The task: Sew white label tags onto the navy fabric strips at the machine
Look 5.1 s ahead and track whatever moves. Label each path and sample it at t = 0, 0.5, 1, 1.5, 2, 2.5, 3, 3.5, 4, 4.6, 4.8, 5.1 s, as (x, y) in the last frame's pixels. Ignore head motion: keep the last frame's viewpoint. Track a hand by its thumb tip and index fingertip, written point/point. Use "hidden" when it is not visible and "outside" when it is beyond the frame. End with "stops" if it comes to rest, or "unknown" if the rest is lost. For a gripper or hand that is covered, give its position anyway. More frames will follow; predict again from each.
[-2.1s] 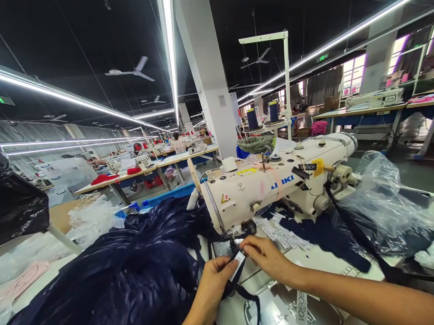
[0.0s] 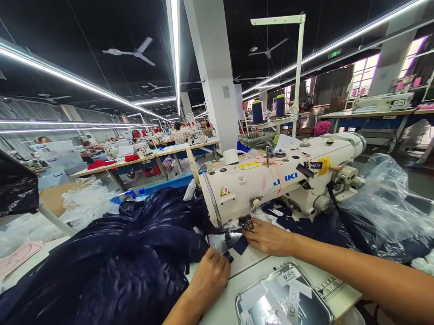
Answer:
navy fabric strip: (227, 255) (227, 256) (233, 252) (233, 254) (234, 255) (231, 256) (234, 247) (233, 245) (233, 242) (229, 246) (221, 241) (225, 238)
small navy fabric tab: (241, 245) (229, 241) (231, 245) (234, 252) (235, 254) (232, 249) (230, 240) stops
left hand: (225, 261)/(225, 268) (224, 262)/(224, 268) (226, 258)/(229, 259) (228, 260)/(229, 263) (228, 260)/(229, 263) (225, 272)/(229, 274) (231, 260)/(239, 262) (232, 257)/(239, 258) (231, 251)/(237, 253) (215, 258)/(225, 251) (200, 253)/(213, 239) (222, 252)/(231, 244)
right hand: (250, 242)/(251, 245) (236, 248)/(233, 244) (238, 245)/(238, 251) (237, 247)/(235, 253) (240, 251)/(231, 255) (243, 259)/(236, 258) (245, 244)/(234, 243) (246, 242)/(232, 240) (245, 239)/(231, 237) (242, 242)/(234, 240) (239, 255)/(233, 248) (239, 249)/(232, 248)

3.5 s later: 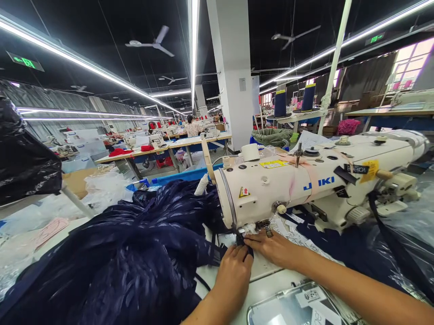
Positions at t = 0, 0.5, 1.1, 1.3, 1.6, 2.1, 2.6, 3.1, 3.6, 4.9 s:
navy fabric strip: (245, 248) (245, 244) (241, 248) (232, 242) (237, 239) (238, 244) (232, 248) (237, 241) (237, 240) (219, 230)
left hand: (244, 260)/(251, 263) (242, 254)/(249, 257) (226, 259)/(236, 254) (210, 252)/(224, 238) (234, 255)/(243, 247) (228, 262)/(244, 256) (220, 264)/(229, 252) (232, 262)/(240, 252) (230, 262)/(242, 250) (228, 242)/(232, 235)
right hand: (260, 246)/(243, 242) (258, 243)/(243, 238) (255, 246)/(246, 243) (252, 260)/(245, 251) (252, 253)/(244, 251) (254, 250)/(245, 252) (255, 252)/(246, 254) (255, 252)/(248, 254) (256, 252)/(246, 250) (267, 258)/(255, 250)

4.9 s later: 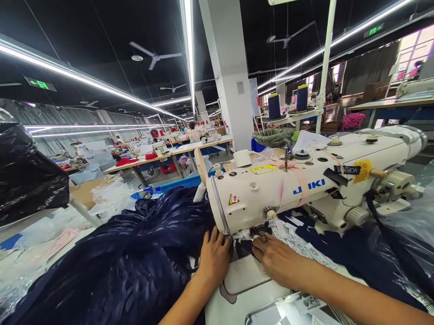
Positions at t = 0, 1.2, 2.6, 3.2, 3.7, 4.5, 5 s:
navy fabric strip: (218, 237) (214, 235) (212, 236) (168, 265) hidden hidden hidden
navy fabric strip: hidden hidden hidden outside (209, 312) (245, 262) (236, 270)
left hand: (227, 248)/(231, 241) (229, 243)/(232, 241) (221, 249)/(222, 242) (181, 275)/(188, 267) unknown
right hand: (266, 263)/(254, 256) (259, 262)/(253, 262) (260, 246)/(255, 245) (261, 246)/(247, 242) (270, 244)/(264, 239) (276, 225)/(276, 229) (279, 226)/(276, 229)

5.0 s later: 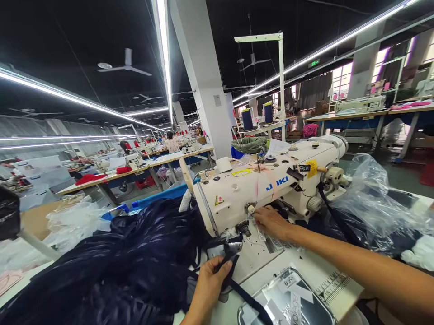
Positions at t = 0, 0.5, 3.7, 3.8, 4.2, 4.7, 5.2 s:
small navy fabric tab: hidden hidden hidden hidden (243, 260) (230, 251) (231, 253)
right hand: (261, 223)/(259, 227) (238, 265)/(241, 262) (267, 205)/(262, 208) (267, 203)/(262, 206) (250, 251)/(243, 257) (240, 264)/(239, 259) (239, 257)/(242, 265)

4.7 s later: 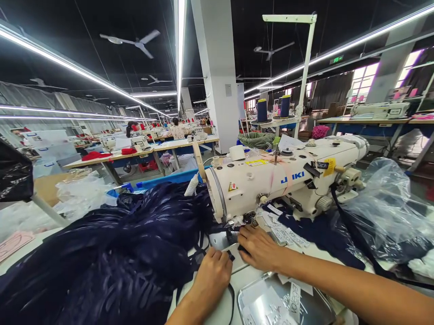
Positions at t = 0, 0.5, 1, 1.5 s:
small navy fabric tab: (233, 237) (233, 239) (237, 250) (237, 251)
left hand: (225, 258)/(226, 270) (228, 257)/(231, 262) (230, 256)/(233, 264) (231, 256)/(231, 267)
right hand: (241, 250)/(241, 246) (241, 244)/(244, 252) (240, 246)/(242, 253) (245, 258)/(240, 263)

